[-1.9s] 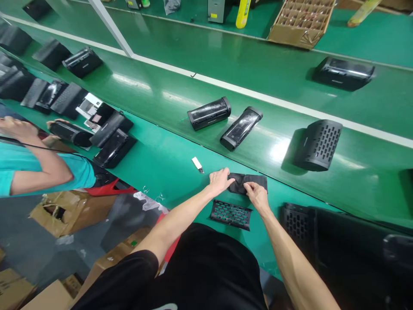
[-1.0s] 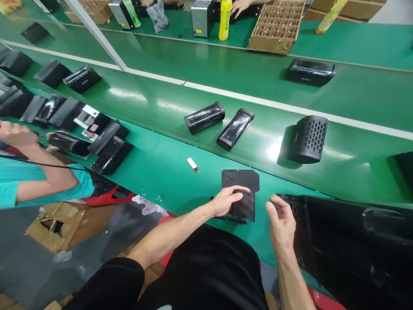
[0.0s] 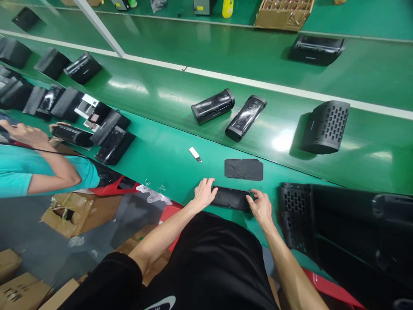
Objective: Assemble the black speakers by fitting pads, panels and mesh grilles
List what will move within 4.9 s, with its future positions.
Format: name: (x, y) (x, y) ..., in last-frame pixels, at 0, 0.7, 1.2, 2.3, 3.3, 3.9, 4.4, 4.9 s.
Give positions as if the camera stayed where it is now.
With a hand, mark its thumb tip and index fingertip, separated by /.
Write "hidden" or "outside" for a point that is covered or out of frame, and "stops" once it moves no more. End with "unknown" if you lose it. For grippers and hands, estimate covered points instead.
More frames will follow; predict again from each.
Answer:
black fabric pad: (231, 198) (236, 200) (240, 203) (241, 200) (241, 184) (238, 179) (233, 185) (233, 186)
black perforated grille panel: (231, 201) (236, 201) (240, 205) (241, 201) (243, 186) (239, 180) (233, 187) (233, 188)
left hand: (216, 189)/(215, 184) (224, 188)/(220, 183) (222, 187)/(223, 185) (222, 190)/(225, 180) (221, 179)/(226, 167) (221, 173)/(226, 162) (218, 180)/(224, 168) (218, 180)/(224, 168)
right hand: (247, 195)/(251, 193) (256, 195)/(258, 196) (263, 200)/(264, 196) (263, 198)/(265, 195) (265, 193)/(262, 184) (259, 185)/(262, 170) (251, 183)/(256, 176) (251, 185)/(251, 184)

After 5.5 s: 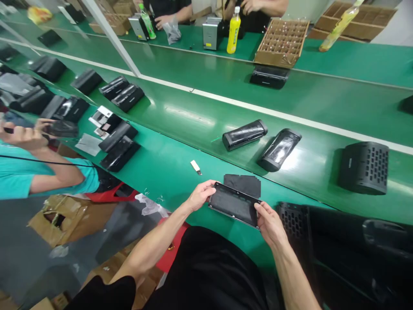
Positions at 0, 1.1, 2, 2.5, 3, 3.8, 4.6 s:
black fabric pad: (234, 205) (223, 194) (212, 165) (206, 167) (213, 178) hidden hidden
black perforated grille panel: (234, 205) (223, 194) (212, 165) (206, 168) (213, 179) (226, 192) (227, 186)
black speaker body: (279, 150) (279, 150) (310, 149) (326, 149) (276, 175) (243, 186) (244, 179)
left hand: (218, 190)/(221, 185) (208, 178)/(209, 177) (197, 168)/(219, 154) (190, 165)/(213, 154) (197, 176)/(228, 169) (221, 185)/(243, 173) (220, 174)/(244, 170)
right hand: (254, 203)/(257, 207) (244, 195)/(245, 200) unknown

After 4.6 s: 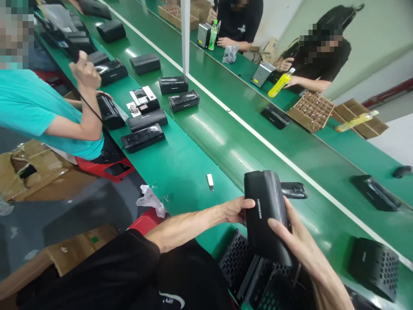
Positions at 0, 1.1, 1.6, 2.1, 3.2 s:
black perforated grille panel: (248, 215) (243, 202) (250, 232) (248, 232) hidden
black speaker body: (267, 215) (251, 201) (254, 221) (252, 223) (275, 172)
left hand: (252, 204)/(265, 206) (240, 183)/(237, 177) (231, 188)/(236, 189) (236, 209)/(233, 187) (237, 210)/(236, 206)
right hand: (270, 220)/(281, 198) (247, 221)/(268, 202) (274, 236)/(282, 216) (271, 240)/(277, 224) (277, 185)/(266, 193)

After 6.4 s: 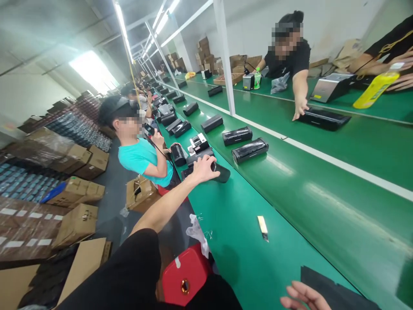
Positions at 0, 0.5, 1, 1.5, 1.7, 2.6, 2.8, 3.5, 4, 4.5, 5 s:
black fabric pad: hidden outside (276, 278) (256, 251) (258, 254) (229, 234) (238, 216) (266, 252) (266, 252) (283, 270) (267, 252)
black perforated grille panel: hidden hidden outside outside outside (304, 264) (279, 243) (274, 244) (270, 242) stops
left hand: (219, 175)/(217, 164) (224, 162)/(219, 148) (281, 272)/(270, 272) (260, 255)/(250, 256) (259, 257)/(253, 257) (230, 224)/(228, 224) (237, 206)/(237, 209) (264, 233)/(259, 233) (257, 233)/(250, 235) (259, 236)/(256, 236) (253, 234)/(252, 232)

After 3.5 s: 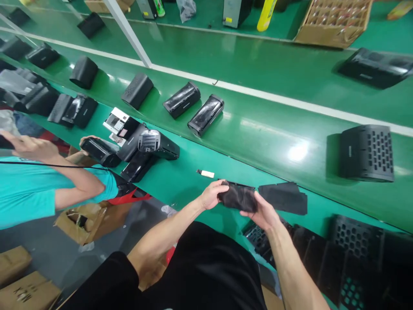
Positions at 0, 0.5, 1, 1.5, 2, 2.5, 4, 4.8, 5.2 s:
black fabric pad: (237, 198) (236, 196) (250, 201) (236, 193) (243, 197) (243, 203) (245, 205) (248, 207) (248, 208)
black perforated grille panel: (240, 189) (237, 188) (237, 188) (237, 188) (241, 200) (243, 202) (246, 205) (248, 206) (249, 207)
left hand: (231, 187)/(227, 187) (225, 186)/(220, 191) (227, 187)/(225, 187) (222, 187)/(220, 186) (223, 186)/(220, 185) (226, 192)/(227, 186) (228, 203)/(227, 185) (231, 200)/(230, 188) (230, 195)/(231, 190)
right hand: (252, 189)/(241, 190) (251, 194)/(254, 200) (266, 198)/(270, 207) (245, 193)/(246, 191) (253, 189)/(256, 190) unknown

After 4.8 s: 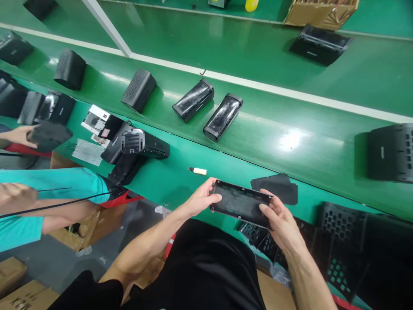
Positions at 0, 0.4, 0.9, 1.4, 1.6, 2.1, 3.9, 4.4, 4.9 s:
black fabric pad: (241, 203) (241, 204) (242, 205) (241, 206) (242, 206) (241, 207) (216, 172) (206, 173) (215, 170)
black perforated grille panel: (241, 204) (241, 205) (242, 206) (241, 206) (242, 207) (241, 208) (216, 173) (206, 174) (216, 171)
black speaker body: (223, 117) (223, 117) (223, 117) (223, 117) (223, 117) (223, 117) (223, 117) (255, 119) (242, 135)
left hand: (224, 198)/(223, 185) (223, 194)/(223, 188) (220, 194)/(224, 187) (221, 192)/(223, 189) (222, 195)/(223, 190) (222, 194)/(223, 188) (203, 177)/(218, 155) (180, 167)/(212, 155) (198, 165)/(225, 159)
right hand: (260, 203)/(261, 189) (262, 200)/(259, 193) (264, 200)/(264, 199) (264, 200)/(266, 201) (263, 200)/(265, 201) (266, 200)/(261, 198) (261, 154)/(253, 154) (260, 139)/(276, 124) (258, 141)/(273, 124)

